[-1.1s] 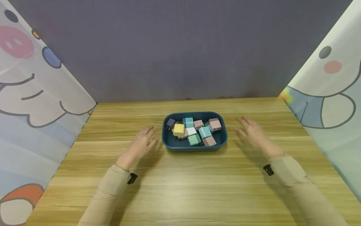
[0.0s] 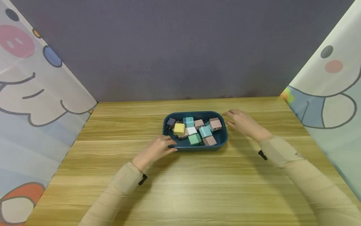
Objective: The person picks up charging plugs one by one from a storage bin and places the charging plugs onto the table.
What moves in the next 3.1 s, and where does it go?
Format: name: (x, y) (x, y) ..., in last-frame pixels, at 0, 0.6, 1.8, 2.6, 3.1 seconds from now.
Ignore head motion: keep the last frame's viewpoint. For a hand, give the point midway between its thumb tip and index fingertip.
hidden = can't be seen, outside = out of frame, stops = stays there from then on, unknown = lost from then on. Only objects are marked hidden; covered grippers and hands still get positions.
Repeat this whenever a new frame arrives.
right hand: (225, 118) (216, 122) (213, 126) (212, 123) (215, 118)

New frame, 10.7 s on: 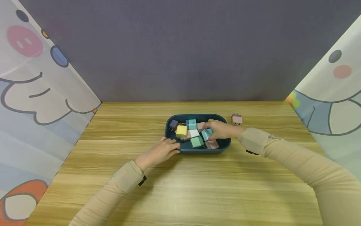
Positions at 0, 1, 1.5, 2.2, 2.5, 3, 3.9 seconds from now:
light blue charging plug: (207, 134) (205, 135) (205, 134) (207, 130) (209, 127) (213, 122) hidden
right hand: (206, 136) (206, 137) (206, 137) (207, 132) (209, 130) (214, 124) unknown

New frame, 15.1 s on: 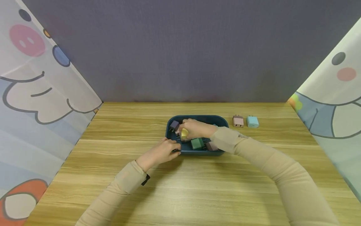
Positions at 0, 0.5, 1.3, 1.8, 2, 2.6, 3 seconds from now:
yellow charging plug: (184, 133) (191, 129) (205, 125) (217, 123) (221, 121) (236, 117) (243, 115)
right hand: (182, 136) (189, 132) (204, 127) (217, 125) (222, 122) (236, 118) (244, 117)

